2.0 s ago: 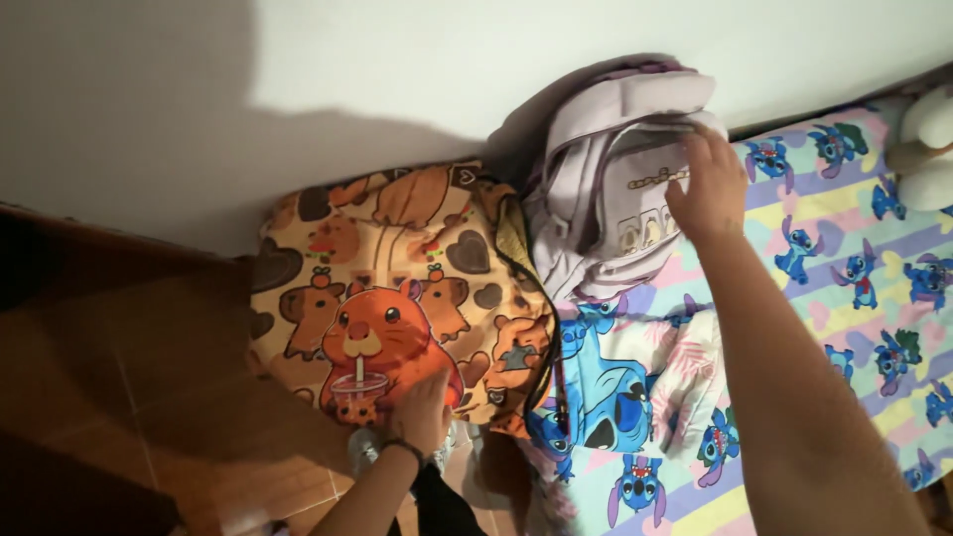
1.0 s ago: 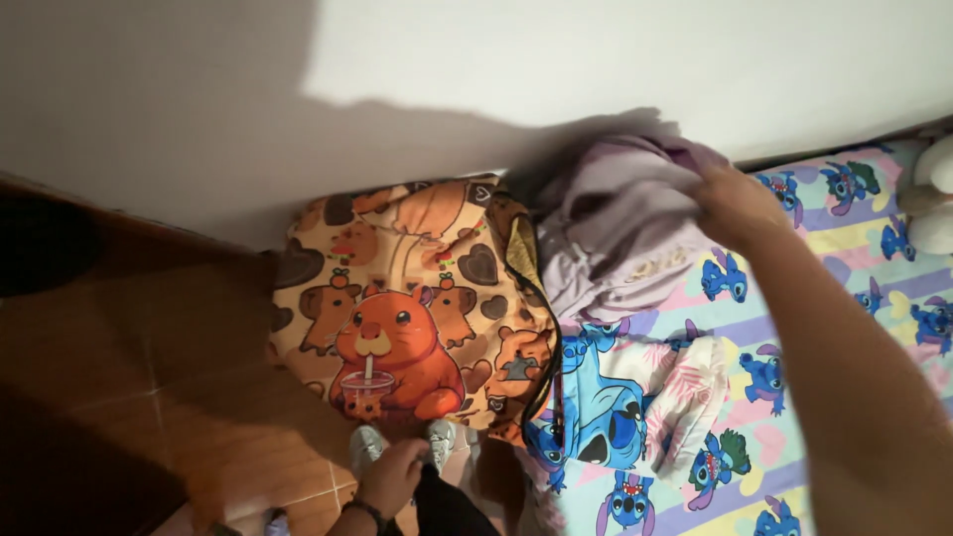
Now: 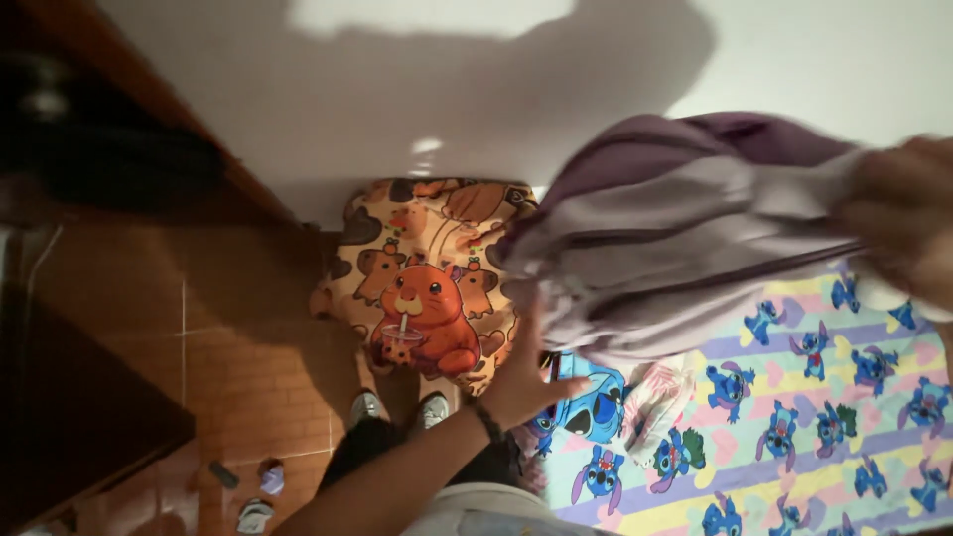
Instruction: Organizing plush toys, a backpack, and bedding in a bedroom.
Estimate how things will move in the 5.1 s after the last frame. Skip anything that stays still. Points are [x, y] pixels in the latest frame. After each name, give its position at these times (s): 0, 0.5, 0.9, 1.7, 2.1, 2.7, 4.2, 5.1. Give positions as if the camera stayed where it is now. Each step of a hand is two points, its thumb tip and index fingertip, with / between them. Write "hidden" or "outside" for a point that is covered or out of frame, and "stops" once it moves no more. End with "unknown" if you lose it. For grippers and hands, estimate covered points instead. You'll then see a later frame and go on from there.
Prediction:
lilac backpack: [677, 235] [444, 236] [453, 232] [469, 252] [482, 228] [493, 241] [483, 221] [508, 239]
left hand: [582, 387]/[535, 295] [421, 273]/[407, 246] [418, 259]/[408, 242] [405, 249]/[407, 237] [427, 217]/[419, 220] [456, 213]/[457, 212] [524, 265]/[536, 255] [535, 287]/[543, 283]

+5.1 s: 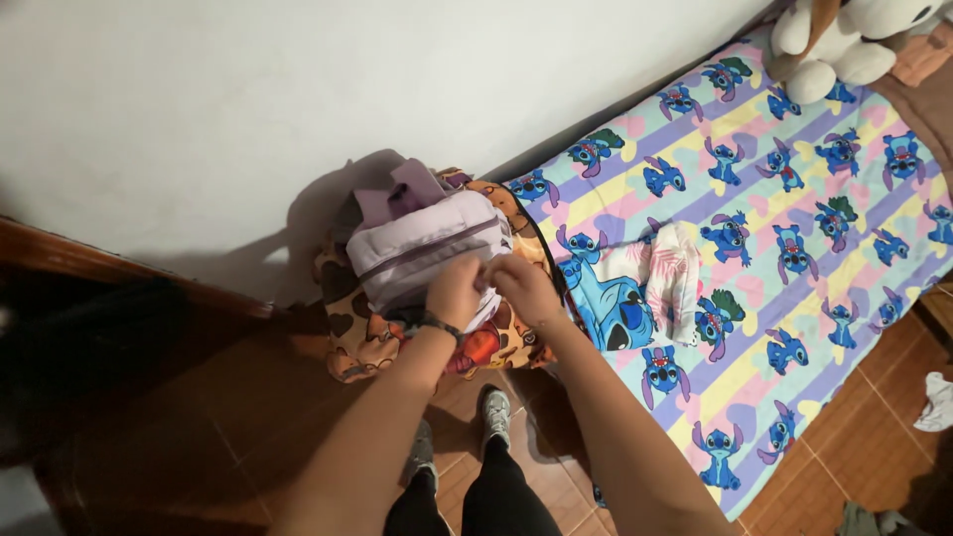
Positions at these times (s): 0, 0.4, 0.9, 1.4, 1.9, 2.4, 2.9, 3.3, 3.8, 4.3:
lilac backpack: [429, 253] [433, 256] [437, 263] [440, 266] [411, 274] [402, 253] [399, 260] [396, 252] [397, 241] [416, 242]
white Stitch-print cloth with pink leaves: [633, 293] [633, 293] [633, 293] [633, 293] [633, 293] [633, 293] [633, 293] [633, 293] [633, 290] [673, 288]
left hand: [477, 277]/[481, 270] [447, 299]/[450, 292] [409, 327]/[411, 320] [407, 344]/[406, 341] [394, 334]/[353, 298] [360, 287]/[348, 288] [396, 314]/[365, 282] [436, 347]/[434, 292] [437, 347]/[434, 292] [501, 396]/[496, 362]
right hand: [496, 281]/[490, 278] [487, 279]/[482, 267] [462, 293]/[459, 284] [459, 291]/[457, 284] [478, 304]/[496, 265] [470, 243]/[467, 227] [473, 274]/[481, 249] [566, 350]/[588, 320] [590, 338]/[594, 330] [704, 305]/[699, 277]

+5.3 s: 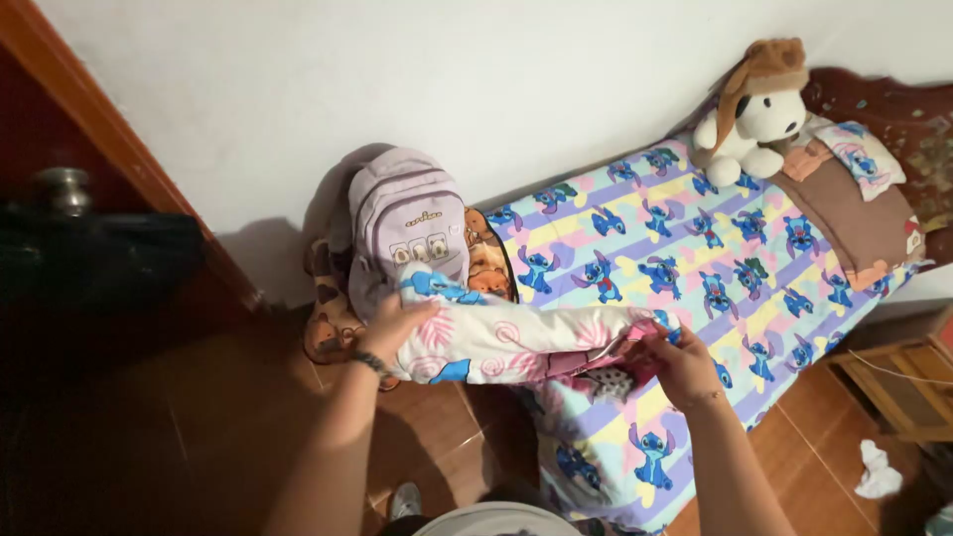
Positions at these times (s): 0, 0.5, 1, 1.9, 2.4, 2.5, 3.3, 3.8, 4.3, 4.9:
white Stitch-print cloth with pink leaves: [529, 339] [584, 367] [743, 482] outside outside outside outside outside outside outside
left hand: [435, 304]/[435, 301] [454, 315]/[439, 280] [536, 442]/[524, 432] [662, 505]/[654, 453] outside/[674, 502] [728, 530]/[692, 485] [907, 492]/[884, 493] outside/[946, 383] outside outside
right hand: [652, 337]/[651, 327] [697, 345]/[693, 313] [731, 399]/[726, 376] [643, 502]/[672, 440] [756, 515]/[741, 502] outside/[783, 515] outside outside outside outside

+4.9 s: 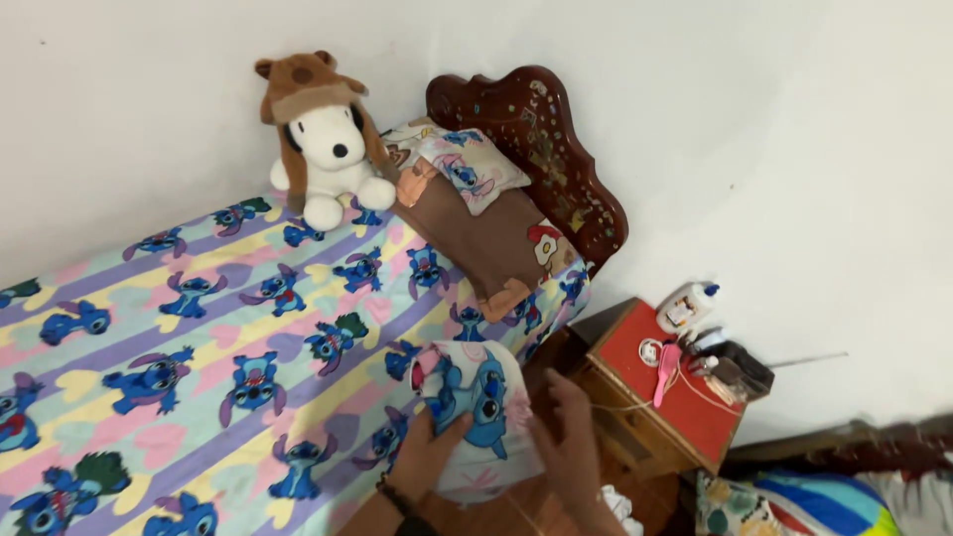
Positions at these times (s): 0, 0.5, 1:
white Stitch-print cloth with pink leaves: [476, 417] [539, 340] [557, 233]
left hand: [467, 419]/[471, 404] [524, 328]/[523, 322] [541, 231]/[531, 232]
right hand: [528, 421]/[549, 379] [573, 335]/[560, 332] [586, 221]/[577, 221]

